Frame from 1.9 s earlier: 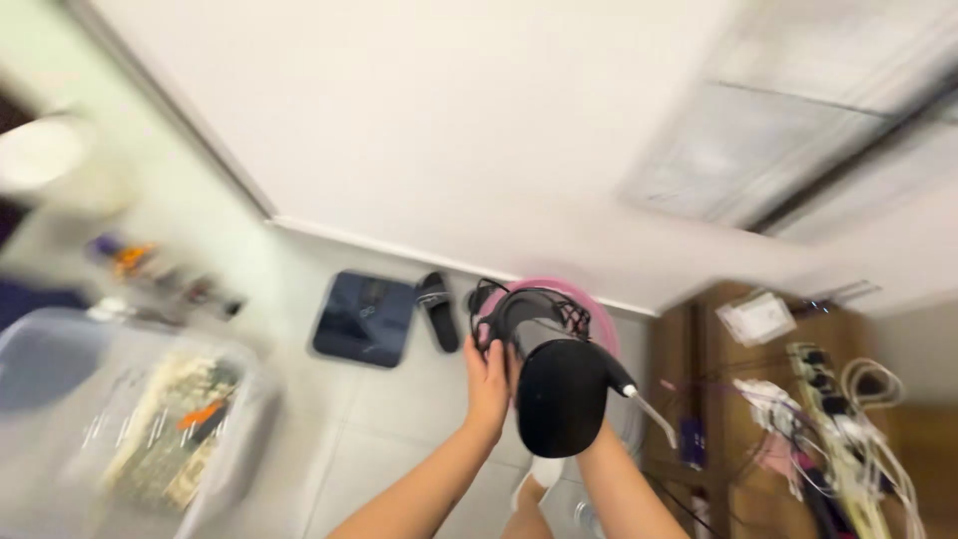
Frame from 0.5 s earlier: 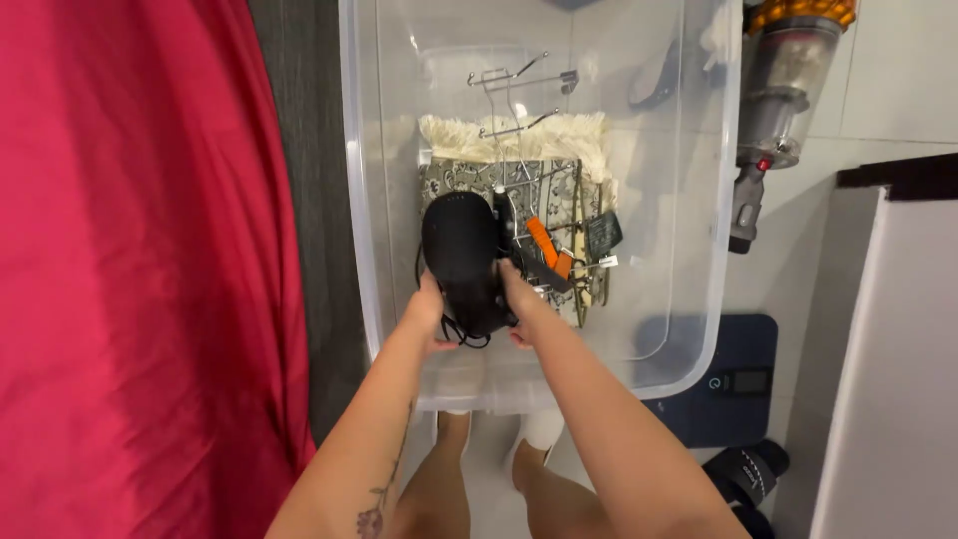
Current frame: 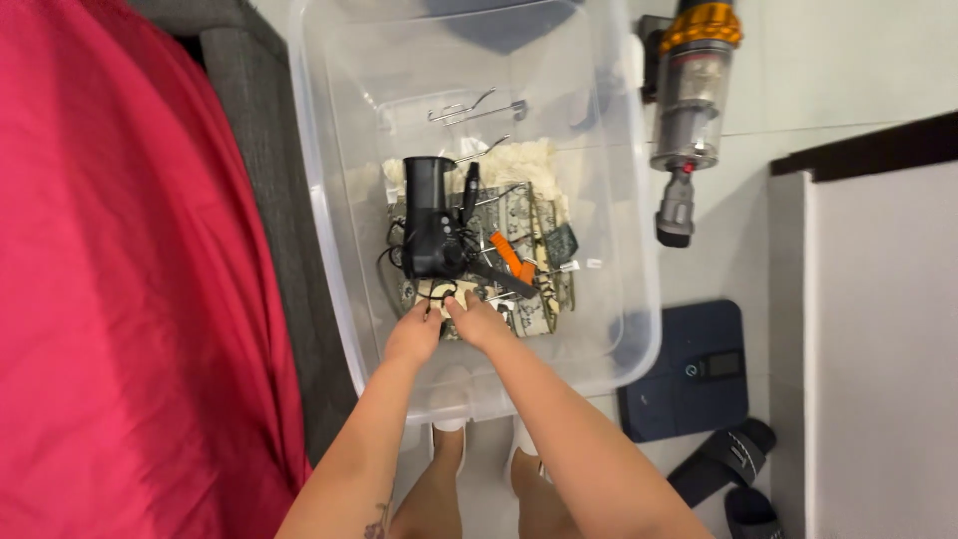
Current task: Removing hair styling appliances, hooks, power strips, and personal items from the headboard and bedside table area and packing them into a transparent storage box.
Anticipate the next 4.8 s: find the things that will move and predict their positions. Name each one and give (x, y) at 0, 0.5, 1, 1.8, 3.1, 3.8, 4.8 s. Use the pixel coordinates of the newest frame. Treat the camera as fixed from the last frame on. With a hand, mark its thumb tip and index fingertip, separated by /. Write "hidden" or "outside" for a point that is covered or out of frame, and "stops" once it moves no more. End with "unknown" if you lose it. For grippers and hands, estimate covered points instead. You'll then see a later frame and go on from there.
left hand: (436, 310)/(426, 300) (672, 522)/(711, 455) outside outside outside outside outside
right hand: (448, 299)/(471, 290) outside/(811, 505) outside outside outside outside outside

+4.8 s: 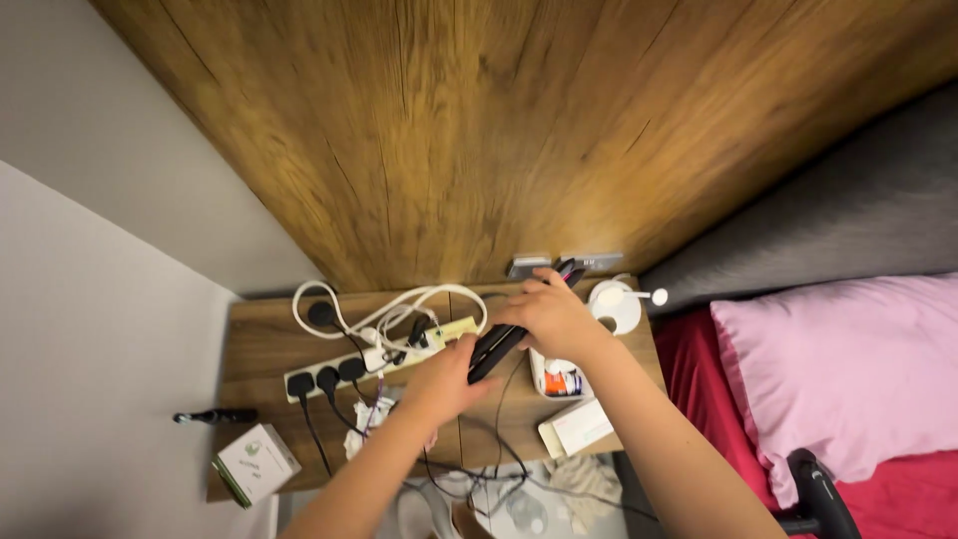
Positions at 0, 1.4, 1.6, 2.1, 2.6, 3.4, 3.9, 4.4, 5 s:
black and pink hair straightener: (516, 326) (433, 279) (428, 290) (362, 293) (349, 336) (367, 337) (373, 311) (355, 345) (358, 351)
left hand: (496, 395)/(481, 343) (434, 349)/(431, 334) (445, 345)/(437, 331) (400, 313)/(404, 291) (329, 330)/(362, 360) (367, 350)/(382, 379) (444, 496)/(459, 439) (356, 360)/(370, 348) (361, 378)/(375, 359)
right hand: (526, 346)/(499, 321) (431, 353)/(419, 327) (442, 346)/(433, 318) (422, 394)/(425, 358) (399, 390)/(371, 412) (394, 396)/(358, 404) (343, 386)/(360, 379) (369, 448)/(360, 402) (404, 484)/(371, 426)

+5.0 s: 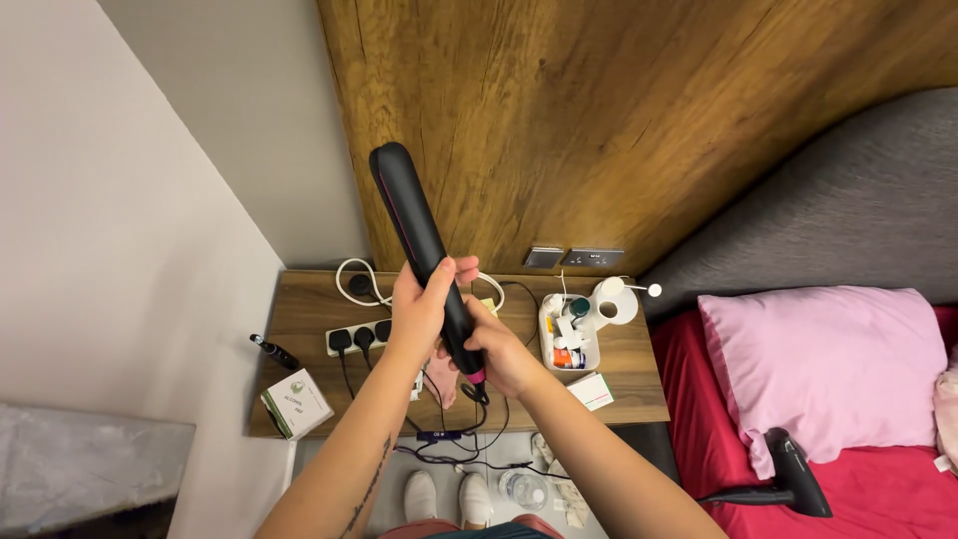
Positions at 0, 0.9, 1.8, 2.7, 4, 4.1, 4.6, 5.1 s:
black and pink hair straightener: (430, 264) (474, 209) (446, 286) (483, 175) (417, 221) (400, 252) (356, 336) (357, 391)
left hand: (446, 262)/(452, 257) (450, 445)/(445, 455) (412, 302)/(419, 297) (401, 380)/(404, 390) (400, 340)/(409, 344) (392, 342)/(406, 343) (386, 325)/(384, 331) (375, 381)/(370, 390)
right hand: (469, 342)/(443, 307) (455, 266)/(467, 247) (431, 328)/(420, 321) (475, 251)/(468, 220) (417, 273)/(417, 258) (404, 297)/(405, 284) (396, 363)/(394, 344) (397, 314)/(400, 313)

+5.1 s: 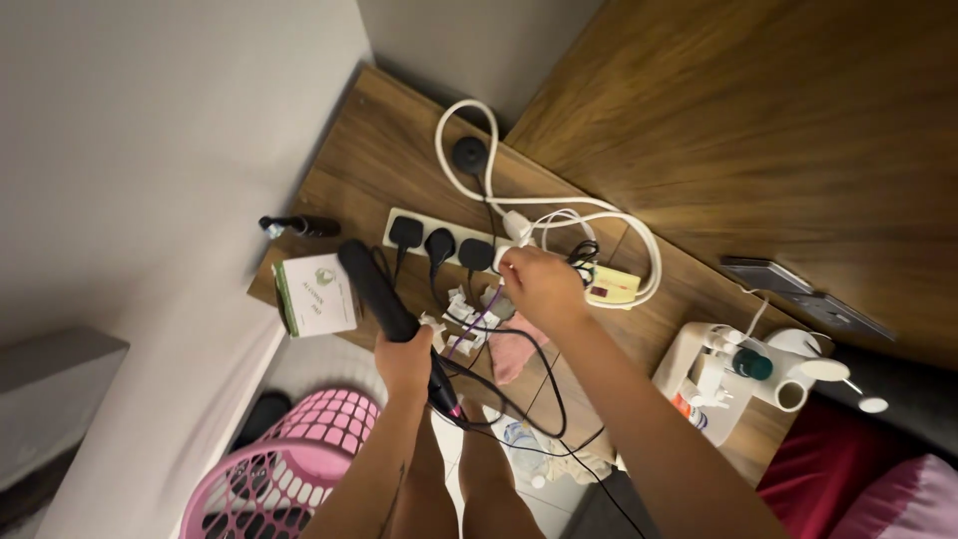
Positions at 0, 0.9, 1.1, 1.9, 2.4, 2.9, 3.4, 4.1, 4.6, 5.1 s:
black and pink hair straightener: (397, 325) (407, 339) (412, 350) (418, 349) (420, 344) (418, 315) (422, 373) (391, 297) (427, 287) (437, 301)
square black plug: (406, 232) (406, 232) (406, 232) (406, 232) (403, 222) (400, 211) (478, 366) hidden hidden hidden
round black plug: (439, 244) (439, 244) (439, 244) (439, 244) (439, 244) (439, 244) (439, 244) (431, 253) (454, 257) (473, 274)
left hand: (426, 328)/(414, 329) (436, 340)/(434, 335) (435, 338)/(437, 338) (439, 336)/(434, 335) (440, 335)/(432, 333) (446, 313)/(433, 309) (440, 357)/(441, 344) (423, 294)/(416, 292) (450, 290)/(441, 279) (461, 313)/(455, 296)
right hand: (503, 268)/(507, 265) (594, 406)/(607, 390) (595, 386)/(600, 378) (421, 247)/(444, 233) (391, 254)/(402, 218) (389, 228)/(400, 186) (473, 354)/(474, 357) (421, 278)/(443, 229) (456, 270)/(448, 232) (465, 284)/(469, 252)

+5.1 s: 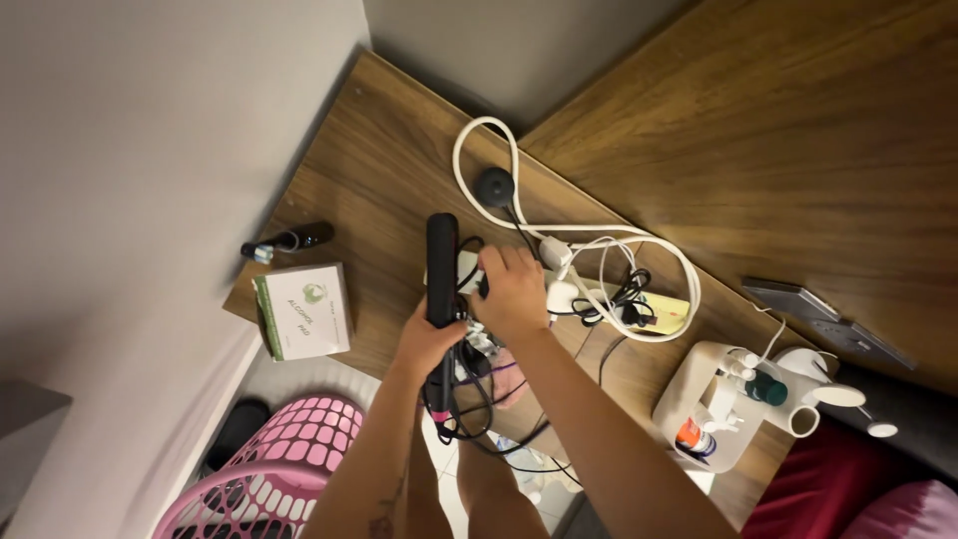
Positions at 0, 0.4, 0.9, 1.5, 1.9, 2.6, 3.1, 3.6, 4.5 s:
black and pink hair straightener: (440, 311) (436, 350) (465, 278) (453, 287) (428, 348) (449, 382) (459, 340) (503, 286) (468, 373)
round black plug: (484, 284) (455, 304) (484, 250) (462, 241) hidden hidden hidden hidden hidden
black power adapter with cable: (497, 274) (497, 274) (522, 283) (559, 283) (452, 308) (472, 311) (473, 301) (473, 265) hidden
white charger with purple cable: (561, 296) (561, 296) (561, 296) (561, 296) (561, 296) (561, 296) (564, 295) (555, 296) (559, 354)
left hand: (467, 326)/(459, 306) (468, 354)/(463, 330) (496, 288)/(468, 269) (482, 292)/(474, 278) (473, 353)/(470, 331) (472, 372)/(472, 352) (497, 341)/(485, 332) (536, 297)/(508, 279) (513, 378)/(498, 345)
right hand: (475, 296)/(481, 261) (479, 318)/(456, 316) (528, 298)/(530, 267) (556, 317)/(556, 269) (482, 342)/(462, 281) (537, 351)/(522, 334) (554, 318)/(547, 287) (555, 317)/(534, 298) (567, 384)/(555, 319)

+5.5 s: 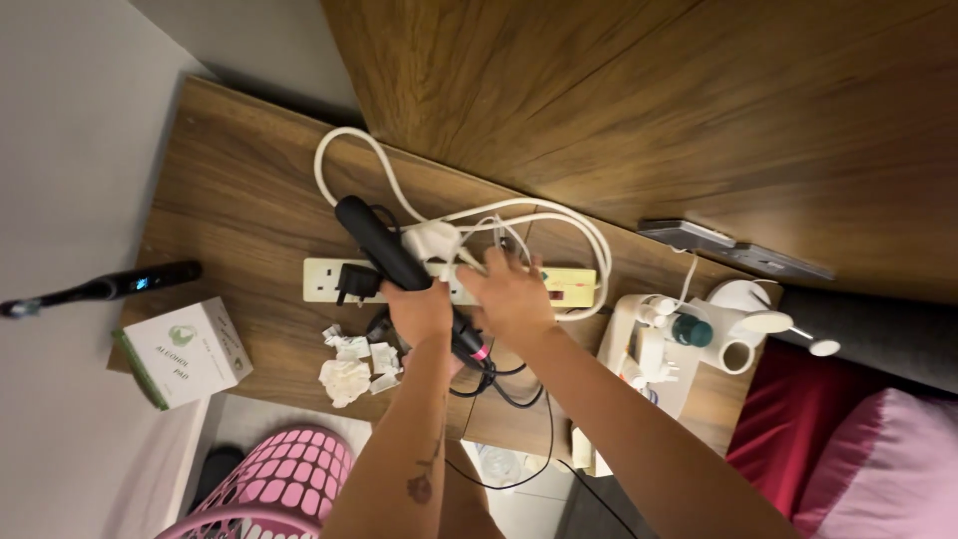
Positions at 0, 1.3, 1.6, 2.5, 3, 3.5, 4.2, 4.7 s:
black and pink hair straightener: (407, 277) (404, 269) (407, 268) (399, 415) outside outside outside outside
white charger with purple cable: (431, 243) (430, 242) (431, 243) (471, 378) (398, 494) outside outside outside
coiled black cable with plug: hidden (529, 255) (536, 257) (713, 499) outside outside outside hidden
left hand: (440, 279)/(397, 277) (436, 279)/(393, 281) (439, 277)/(398, 281) (460, 415)/(438, 400) (388, 527)/(371, 499) outside outside outside
right hand: (472, 312)/(468, 275) (521, 286)/(517, 271) (510, 287)/(513, 268) (568, 438)/(599, 320) outside/(513, 510) outside outside (624, 433)/(601, 387)

